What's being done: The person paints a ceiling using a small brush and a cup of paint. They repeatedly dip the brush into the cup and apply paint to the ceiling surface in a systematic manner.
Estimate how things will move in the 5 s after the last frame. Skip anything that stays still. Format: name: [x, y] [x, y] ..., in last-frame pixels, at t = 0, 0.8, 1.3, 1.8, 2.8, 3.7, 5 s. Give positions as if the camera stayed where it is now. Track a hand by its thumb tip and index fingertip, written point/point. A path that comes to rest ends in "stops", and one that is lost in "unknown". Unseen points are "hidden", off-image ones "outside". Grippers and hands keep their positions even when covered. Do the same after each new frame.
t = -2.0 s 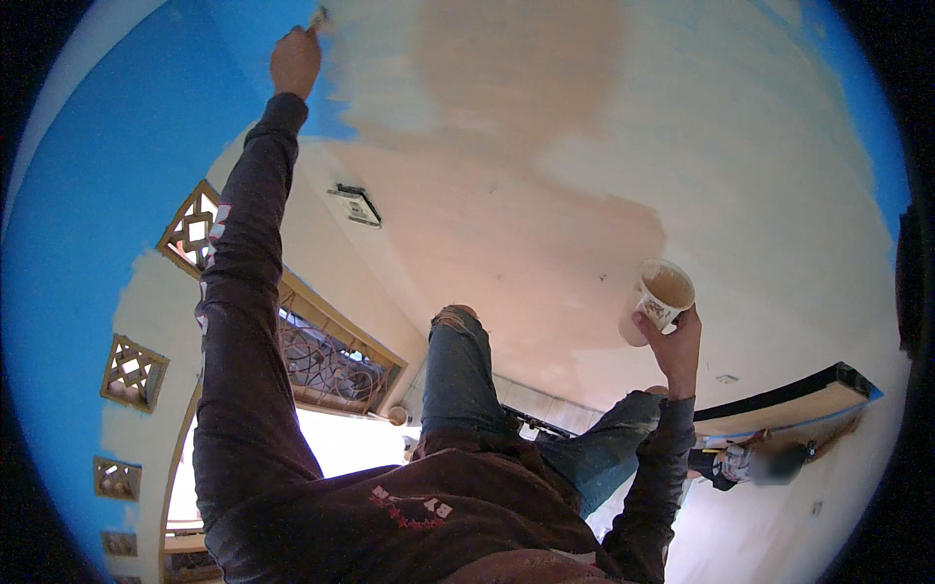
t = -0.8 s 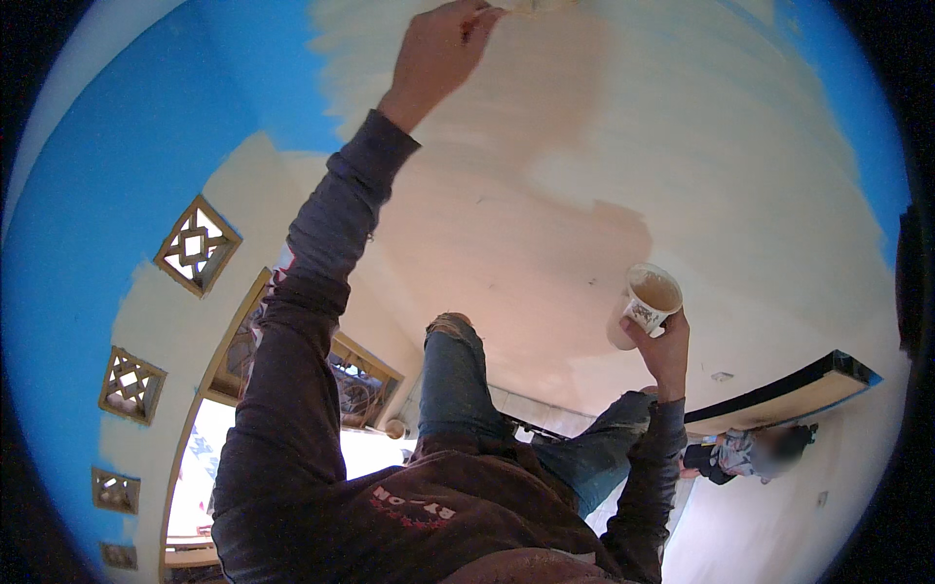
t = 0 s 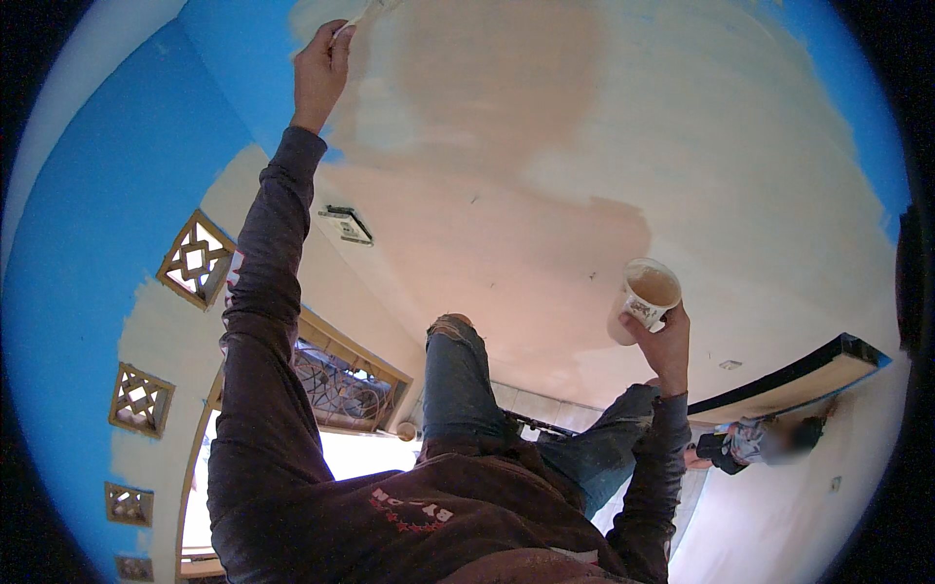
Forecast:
small paintbrush: [365, 16] outside [336, 15] [273, 42] [280, 25] outside [348, 27]
plastic paint cup: [646, 298] [645, 298] [644, 299] [645, 298] [644, 300] [642, 308] [638, 317]
left hand: [349, 32]/[348, 22] [362, 14]/outside [295, 38]/[313, 13] [238, 67]/[253, 45] [286, 31]/[279, 39] outside/[403, 10] [328, 35]/[335, 36]
right hand: [624, 316]/[650, 286] [624, 316]/[650, 286] [625, 319]/[650, 286] [625, 319]/[649, 285] [623, 321]/[650, 286] [620, 330]/[648, 295] [618, 336]/[644, 302]

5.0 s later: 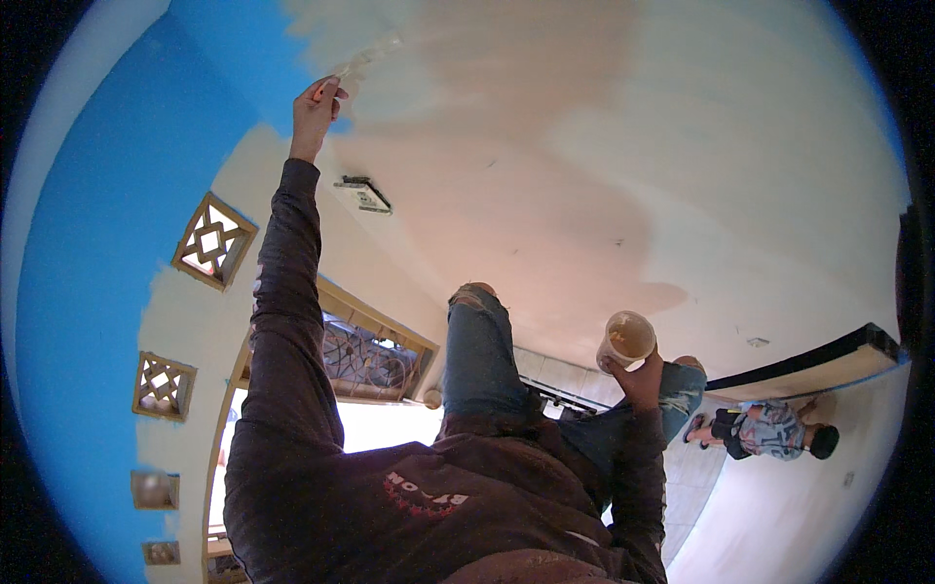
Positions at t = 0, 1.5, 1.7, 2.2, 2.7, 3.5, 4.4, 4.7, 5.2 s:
small paintbrush: [352, 69] [313, 108] [347, 93] [309, 96] [370, 92] [349, 99] [340, 91] [377, 91] [345, 89]
left hand: [334, 81]/[341, 77] [320, 111]/[319, 116] [355, 99]/[355, 107] [321, 102]/[320, 105] [367, 109]/[368, 116] [357, 108]/[362, 118] [354, 100]/[346, 100] [384, 108]/[376, 102] [328, 110]/[333, 108]

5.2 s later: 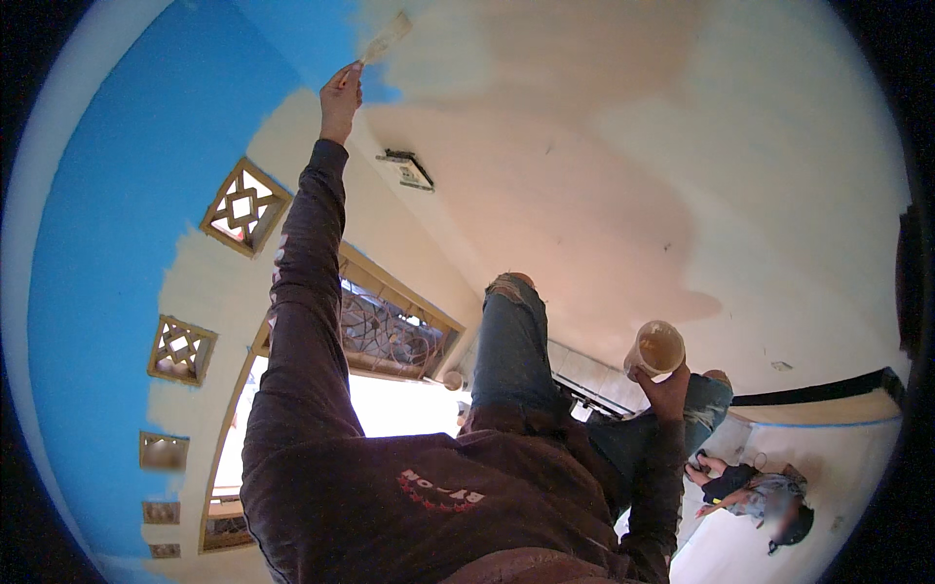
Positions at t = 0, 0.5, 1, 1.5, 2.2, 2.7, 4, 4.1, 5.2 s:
small paintbrush: [377, 48] [322, 70] [373, 66] [396, 102] [332, 82] [337, 72] [574, 302] [576, 303] [566, 280]
plastic paint cup: [656, 350] [656, 351] [656, 352] [629, 358] [634, 356] [648, 354] [637, 358] stops
left hand: [358, 69]/[363, 67] [313, 81]/[310, 86] [378, 74]/[375, 82] [375, 118]/[375, 113] [318, 96]/[316, 94] [341, 81]/[339, 88] [555, 309]/[557, 308] [556, 309]/[557, 309] [532, 285]/[537, 288]
right hand: [634, 371]/[662, 339] [634, 370]/[662, 340] [633, 372]/[663, 341] [607, 377]/[636, 348] [612, 374]/[641, 346] [625, 373]/[654, 344] [616, 376]/[644, 348] [617, 376]/[645, 348] [620, 373]/[650, 344]

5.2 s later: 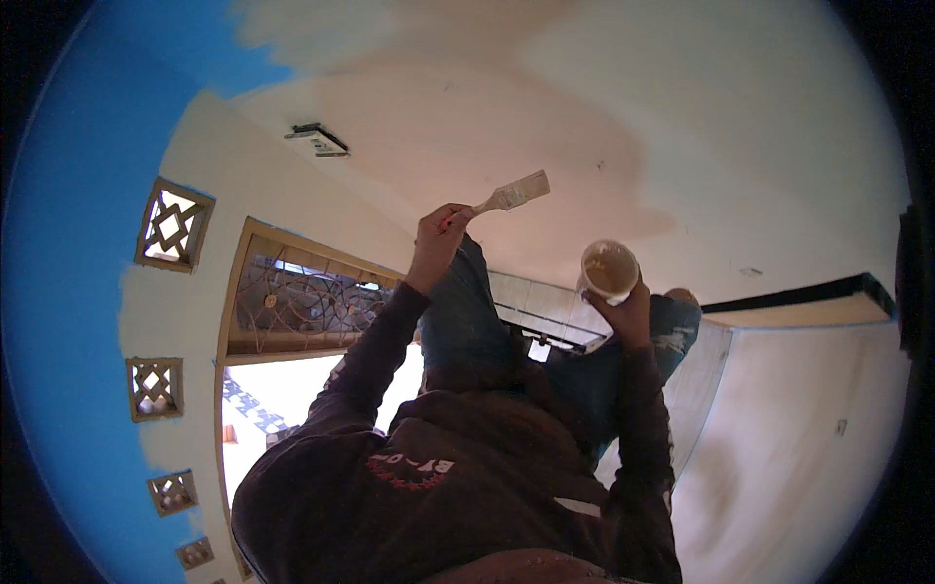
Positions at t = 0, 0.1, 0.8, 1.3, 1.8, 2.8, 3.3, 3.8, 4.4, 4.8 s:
small paintbrush: [504, 199] [510, 204] [493, 157] [270, 126] [290, 75] [269, 84] [344, 88] [325, 89] [299, 95] [260, 105]
left hand: [467, 211]/[473, 213] [469, 218]/[475, 218] [447, 172]/[451, 206] [278, 143]/[277, 145] [297, 85]/[292, 92] [278, 98]/[273, 101] [344, 101]/[342, 95] [312, 106]/[314, 109] [294, 110]/[291, 116] [269, 111]/[268, 122]

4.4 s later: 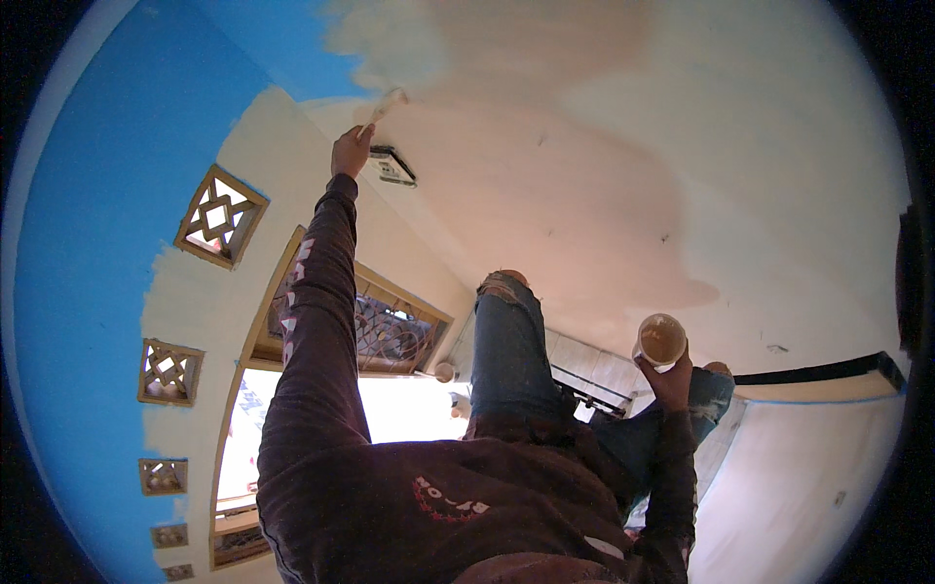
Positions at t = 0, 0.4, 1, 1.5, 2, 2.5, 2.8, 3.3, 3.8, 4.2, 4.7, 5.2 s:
small paintbrush: [378, 112] [334, 114] [431, 94] [558, 232] [586, 293] [591, 299] [591, 298] [594, 299] [604, 301] [591, 298] stops
left hand: [372, 127]/[366, 132] [342, 122]/[339, 134] [439, 115]/[432, 121] [551, 254]/[550, 251] [580, 305]/[570, 312] [582, 310]/[572, 316] [583, 311]/[574, 316] [586, 311]/[577, 317] [595, 313]/[585, 318] [582, 310]/[573, 315] stops

